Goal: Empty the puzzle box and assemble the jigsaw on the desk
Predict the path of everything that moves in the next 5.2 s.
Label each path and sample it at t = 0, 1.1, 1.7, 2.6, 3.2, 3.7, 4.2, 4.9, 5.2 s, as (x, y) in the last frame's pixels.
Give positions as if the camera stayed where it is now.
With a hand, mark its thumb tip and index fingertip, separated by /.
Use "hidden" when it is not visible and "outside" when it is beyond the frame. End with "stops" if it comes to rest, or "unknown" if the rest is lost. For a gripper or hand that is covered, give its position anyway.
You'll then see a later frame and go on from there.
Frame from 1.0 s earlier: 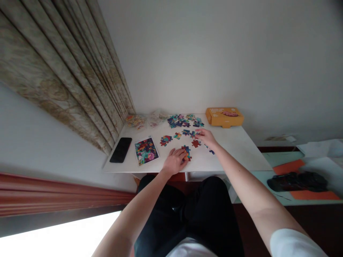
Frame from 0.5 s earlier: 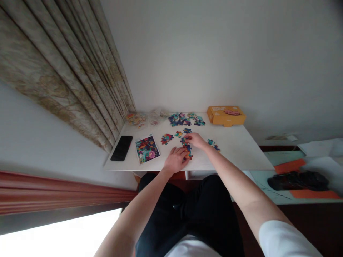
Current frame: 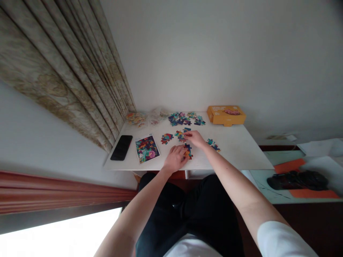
navy and brown puzzle piece: (182, 138) (163, 151) stops
reddish-brown puzzle piece: (165, 141) (165, 140) (161, 137) (172, 147) (177, 151) (177, 151) (180, 150) (178, 149) (178, 152)
left hand: (187, 156)/(188, 150) (166, 144)/(165, 137) (160, 138)/(160, 133) (176, 149)/(176, 150) (176, 147)/(172, 149) (177, 154)/(180, 149) (180, 150)/(183, 149) (179, 151)/(180, 145) (181, 149)/(179, 146)
right hand: (182, 137)/(182, 136) (187, 151)/(186, 147) (187, 151)/(186, 147) (187, 151)/(186, 148) (187, 151)/(186, 148) (187, 152)/(186, 150) (187, 153)/(186, 150) (187, 151)/(186, 149) (189, 150)/(186, 147)

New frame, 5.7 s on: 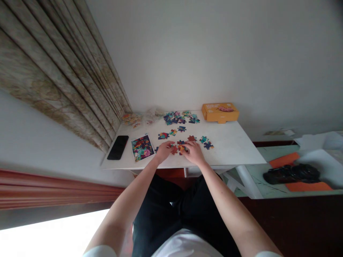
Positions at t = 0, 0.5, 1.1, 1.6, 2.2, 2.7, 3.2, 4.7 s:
navy and brown puzzle piece: (156, 148) (156, 148) (156, 148) (156, 148) (156, 148) (156, 148) (161, 150) (185, 143)
left hand: (174, 148)/(175, 144) (172, 142)/(172, 139) (171, 144)/(173, 143) (174, 149)/(179, 145) (175, 152)/(178, 147) (173, 150)/(177, 143) (161, 154)/(164, 145) (181, 162)/(183, 152)
right hand: (183, 149)/(181, 146) (181, 151)/(180, 148) (181, 151)/(180, 148) (181, 151)/(180, 148) (181, 151)/(180, 147) (181, 151)/(180, 147) (181, 152)/(180, 148) (184, 141)/(186, 140)

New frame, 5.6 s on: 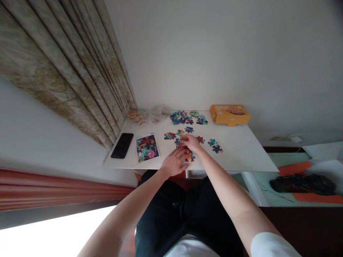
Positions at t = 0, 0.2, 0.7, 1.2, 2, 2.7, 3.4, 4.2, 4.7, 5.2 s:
reddish-brown puzzle piece: (200, 139) (200, 139) (200, 139) (200, 139) (199, 139) (193, 152) (182, 157) (178, 157) (175, 157) (174, 156)
left hand: (189, 165)/(190, 155) (189, 165)/(189, 155) (188, 162)/(188, 152) (188, 160)/(187, 151) (187, 158)/(187, 148) (191, 159)/(196, 147) (182, 161)/(185, 153) (176, 161)/(182, 151) (171, 159)/(179, 156) (175, 162)/(173, 152)
right hand: (180, 141)/(180, 140) (180, 142)/(181, 140) (200, 140)/(198, 140) (207, 148)/(208, 143) (197, 141)/(196, 140) (192, 154)/(193, 153) (192, 156)/(187, 151) (191, 152)/(188, 148) stops

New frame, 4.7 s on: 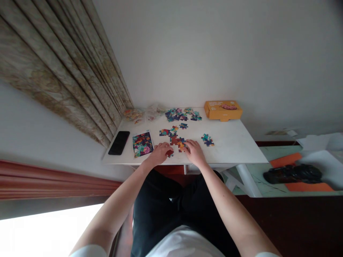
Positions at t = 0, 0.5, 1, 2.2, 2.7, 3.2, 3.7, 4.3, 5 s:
reddish-brown puzzle piece: (169, 152) (169, 151) (174, 149) (176, 147) (176, 147) hidden hidden hidden hidden
dark blue puzzle piece with orange tip: (208, 141) (208, 141) (208, 141) (208, 141) (208, 141) (209, 142) (210, 143) (192, 137) (183, 137)
left hand: (165, 154)/(173, 151) (170, 157)/(168, 148) (172, 154)/(177, 147) (174, 154)/(180, 148) (176, 155)/(180, 150) (180, 154)/(183, 148) (179, 154)/(182, 150) (179, 152)/(181, 146) (180, 149)/(181, 143)
right hand: (184, 147)/(182, 144) (184, 147)/(182, 144) (185, 147)/(182, 144) (184, 147)/(182, 144) (184, 147)/(182, 144) (205, 144)/(210, 140) (207, 144)/(210, 139) (189, 139)/(193, 141) (181, 137)/(180, 135)

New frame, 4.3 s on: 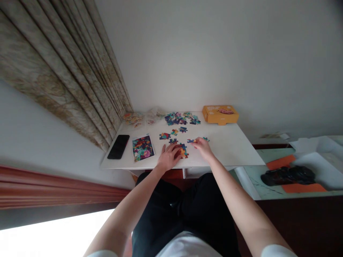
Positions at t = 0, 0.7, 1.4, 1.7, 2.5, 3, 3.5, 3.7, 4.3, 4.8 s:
dark blue puzzle piece with orange tip: (192, 141) (183, 141) (183, 141) (183, 141) (182, 141) (185, 138) stops
teal and orange puzzle piece: (175, 132) (175, 132) (175, 132) (175, 132) (175, 132) (175, 132) (175, 132) (175, 132) (175, 130) (169, 138)
left hand: (179, 155)/(181, 149) (180, 153)/(181, 146) (180, 153)/(181, 145) (180, 153)/(181, 145) (178, 152)/(182, 144) (170, 139)/(167, 134) (163, 137)/(163, 133) (166, 134)/(167, 130) (175, 129)/(173, 125) (173, 141)/(174, 136)
right hand: (189, 143)/(193, 144) (180, 140)/(180, 138) (181, 141)/(181, 139) (180, 141)/(180, 139) (184, 149)/(181, 143) (186, 146)/(185, 143) stops

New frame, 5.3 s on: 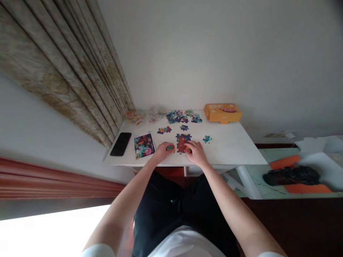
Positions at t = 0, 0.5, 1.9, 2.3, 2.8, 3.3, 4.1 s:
teal and orange puzzle piece: (170, 148) (174, 149) (189, 157) stops
left hand: (172, 150)/(175, 147) (174, 150)/(177, 147) (181, 150)/(185, 145) (182, 151)/(184, 146) (181, 152)/(185, 146) (167, 138)/(170, 133) unknown
right hand: (186, 149)/(183, 145) (187, 149)/(184, 145) (189, 159)/(186, 155) (189, 159)/(185, 154) (188, 153)/(186, 151) (187, 143)/(186, 141) (187, 142)/(187, 140)

